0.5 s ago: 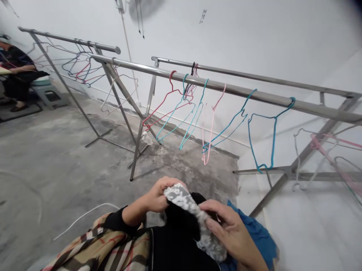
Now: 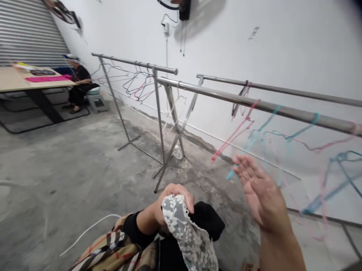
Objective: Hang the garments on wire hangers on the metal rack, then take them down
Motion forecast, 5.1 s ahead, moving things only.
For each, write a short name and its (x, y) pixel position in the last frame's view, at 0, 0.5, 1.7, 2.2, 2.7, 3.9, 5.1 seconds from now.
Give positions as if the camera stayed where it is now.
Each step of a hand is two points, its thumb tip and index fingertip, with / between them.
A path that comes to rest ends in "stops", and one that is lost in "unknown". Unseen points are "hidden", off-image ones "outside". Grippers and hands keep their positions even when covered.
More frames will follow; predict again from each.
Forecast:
black garment with white lace collar: (189, 226) (143, 189) (177, 209) (182, 198) (203, 201) (202, 202) (138, 181)
bunch of red, teal and pink hangers: (280, 154) (258, 139) hidden hidden (359, 197) stops
white wire hanger: (174, 111) (174, 111) (174, 111) (174, 111) (174, 111) (174, 111) (184, 135)
left hand: (177, 213)/(184, 214) (144, 176)/(152, 183) (181, 191)/(182, 191) (183, 172)/(183, 166) (205, 182)/(206, 174) (184, 183)/(185, 183) (142, 161)/(139, 164)
right hand: (247, 176)/(245, 158) (214, 137)/(224, 136) unknown

